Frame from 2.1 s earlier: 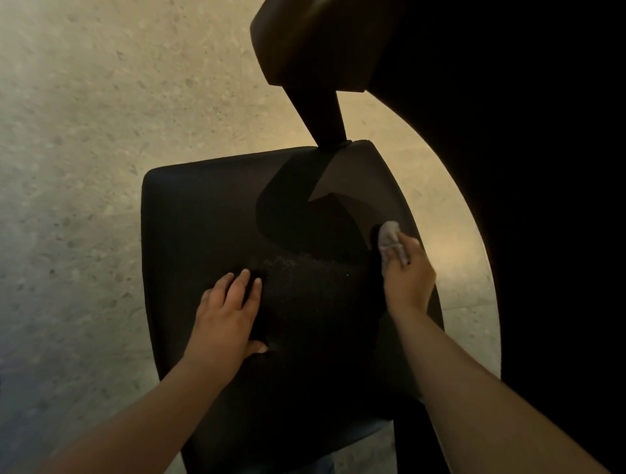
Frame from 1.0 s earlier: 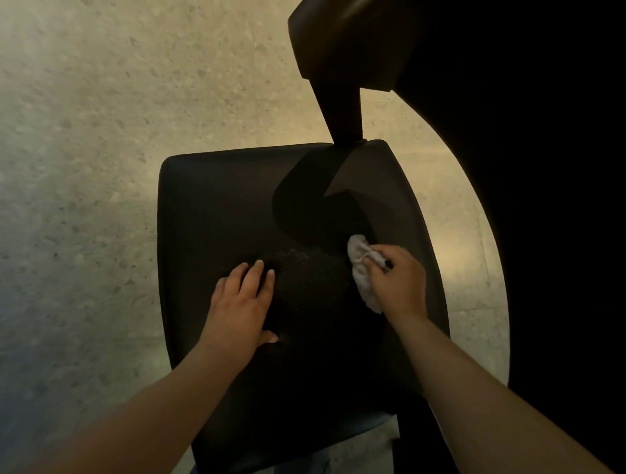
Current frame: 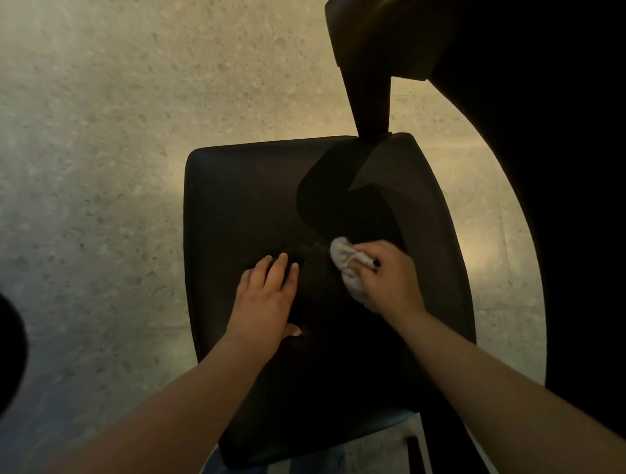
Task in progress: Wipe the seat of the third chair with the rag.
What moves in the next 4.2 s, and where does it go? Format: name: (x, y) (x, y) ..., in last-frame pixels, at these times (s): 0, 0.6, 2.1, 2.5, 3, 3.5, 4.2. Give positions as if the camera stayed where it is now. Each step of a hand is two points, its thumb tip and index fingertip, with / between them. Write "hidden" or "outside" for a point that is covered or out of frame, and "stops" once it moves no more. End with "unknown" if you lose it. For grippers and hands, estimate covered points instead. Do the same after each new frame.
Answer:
small light grey rag: (349, 267) (359, 227) (296, 267) (272, 279) (256, 284) (233, 301) (201, 302)
left hand: (302, 322)/(298, 254) (292, 334)/(280, 265) (256, 348)/(233, 286) (247, 351)/(223, 291) (233, 364)/(211, 304) (210, 366)/(190, 318) (138, 378)/(127, 339)
right hand: (353, 261)/(347, 251) (365, 224)/(360, 214) (302, 262)/(291, 254) (280, 281)/(267, 270) (263, 287)/(251, 274) (245, 303)/(229, 291) (203, 295)/(193, 286)

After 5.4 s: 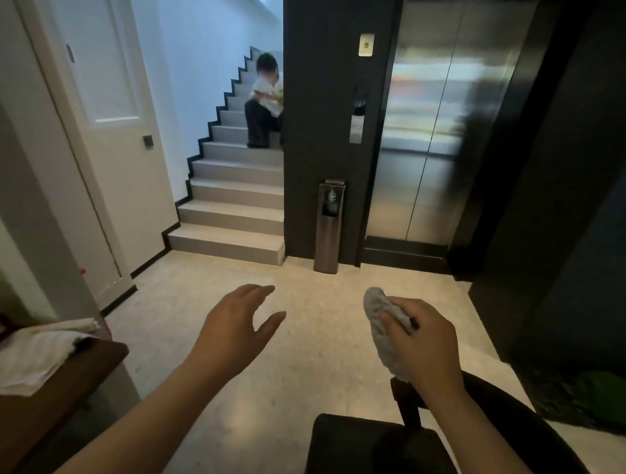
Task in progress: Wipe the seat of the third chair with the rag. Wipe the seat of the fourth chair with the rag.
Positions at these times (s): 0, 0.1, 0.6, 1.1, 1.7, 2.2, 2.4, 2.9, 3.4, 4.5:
small light grey rag: (383, 327) (364, 321) (321, 311) (384, 340) (378, 377) (366, 424) (376, 448) outside outside outside
left hand: (285, 309)/(274, 279) (270, 302)/(262, 273) (249, 285)/(251, 266) (329, 303)/(332, 288) (363, 322)/(373, 318) (381, 368)/(398, 371) (392, 394)/(410, 399) (409, 447)/(429, 459) outside outside
right hand: (384, 313)/(379, 302) (363, 307)/(362, 296) (325, 298)/(324, 294) (389, 327)/(391, 329) (388, 371)/(395, 373) (376, 425)/(381, 425) (387, 451)/(392, 450) outside outside outside

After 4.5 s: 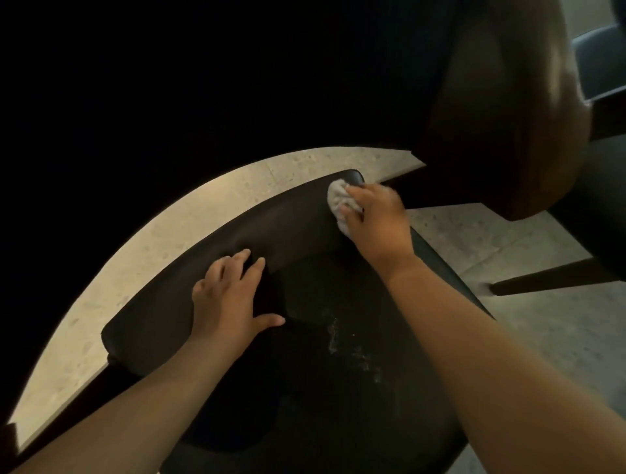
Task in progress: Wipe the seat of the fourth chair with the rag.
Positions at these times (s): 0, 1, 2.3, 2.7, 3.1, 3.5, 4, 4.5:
small light grey rag: (342, 204) (333, 232) (295, 214) (296, 255) (253, 223) (265, 233) (319, 250) (338, 243)
left hand: (284, 313)/(261, 251) (287, 310)/(263, 250) (286, 311)/(262, 251) (286, 310)/(260, 250) (227, 283)/(203, 260) (230, 285)/(208, 262) (249, 280)/(232, 253) (297, 300)/(265, 247)
right hand: (347, 202)/(349, 184) (335, 230)/(330, 204) (292, 197)/(285, 189) (296, 250)/(284, 243) (254, 215)/(245, 209) (261, 227)/(252, 219) (322, 236)/(311, 229) (340, 238)/(335, 221)

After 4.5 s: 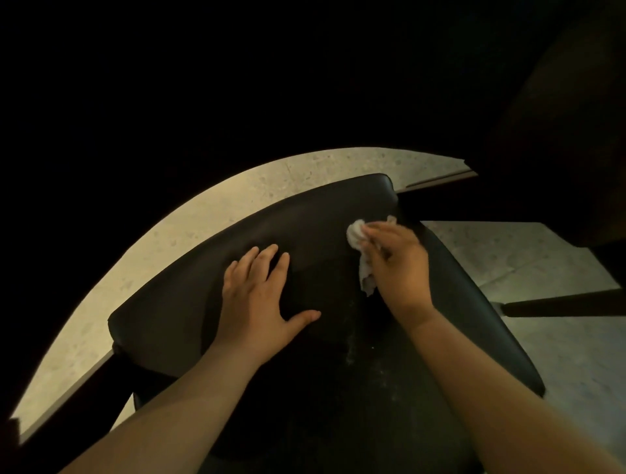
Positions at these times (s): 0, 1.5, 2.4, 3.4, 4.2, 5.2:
small light grey rag: (364, 248) (417, 241) (400, 284) (416, 300) (435, 342) (431, 355)
left hand: (318, 305)/(287, 245) (320, 306)/(286, 246) (318, 306)/(284, 246) (330, 353)/(306, 282) (330, 355)/(306, 287) (352, 405)/(319, 327)
right hand: (367, 243)/(363, 225) (428, 233)/(428, 218) (407, 277)/(400, 258) (423, 308)/(422, 283) (445, 345)/(443, 318) (440, 353)/(436, 329)

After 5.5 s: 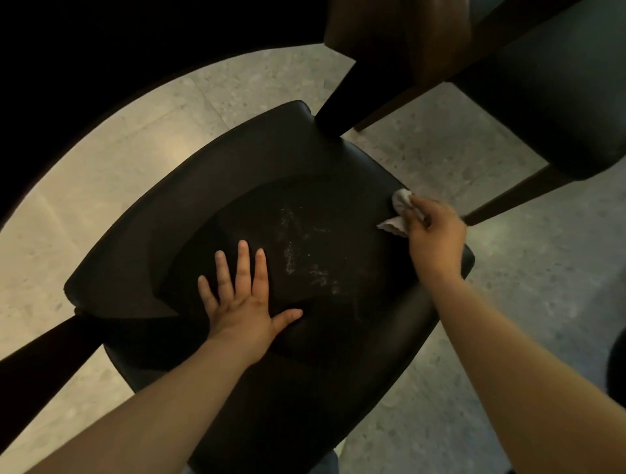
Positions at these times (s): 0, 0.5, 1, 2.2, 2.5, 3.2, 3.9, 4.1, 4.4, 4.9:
small light grey rag: (400, 212) (433, 222) (431, 252) (419, 228) (358, 306) (343, 238) (276, 182) (277, 218) (280, 222) (296, 268)
left hand: (300, 308)/(255, 248) (301, 307)/(255, 249) (301, 308)/(255, 249) (300, 310)/(257, 249) (300, 310)/(257, 249) (290, 304)/(240, 244) (255, 303)/(214, 260) stops
right hand: (409, 211)/(409, 194) (447, 216)/(446, 199) (444, 252)/(440, 230) (431, 226)/(430, 207) (368, 299)/(355, 279) (354, 230)/(339, 214) (283, 170)/(267, 160) (280, 211)/(267, 203) (284, 206)/(266, 202) (298, 255)/(272, 258)

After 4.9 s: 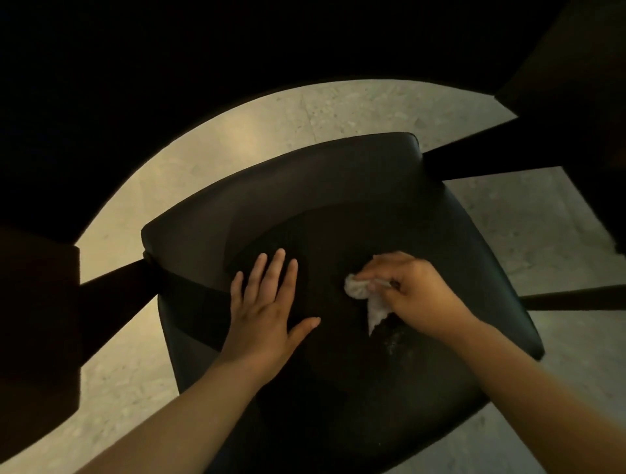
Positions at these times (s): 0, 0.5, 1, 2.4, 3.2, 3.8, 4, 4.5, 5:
small light grey rag: (370, 296) (333, 264) (287, 223) (359, 277) (448, 358) (459, 384) (457, 382) (381, 339) (437, 398)
left hand: (316, 310)/(291, 253) (281, 305)/(261, 261) (265, 327)/(250, 286) (277, 334)/(275, 286) (300, 331)/(302, 281) (310, 337)/(313, 287) (309, 339)/(313, 287) (299, 341)/(310, 292) (292, 341)/(304, 294)
right hand: (373, 283)/(351, 278) (338, 266)/(319, 257) (280, 240)/(274, 220) (349, 289)/(366, 269) (446, 360)/(455, 354) (448, 395)/(461, 383) (448, 389)/(463, 375) (365, 355)/(386, 335) (424, 404)/(446, 390)

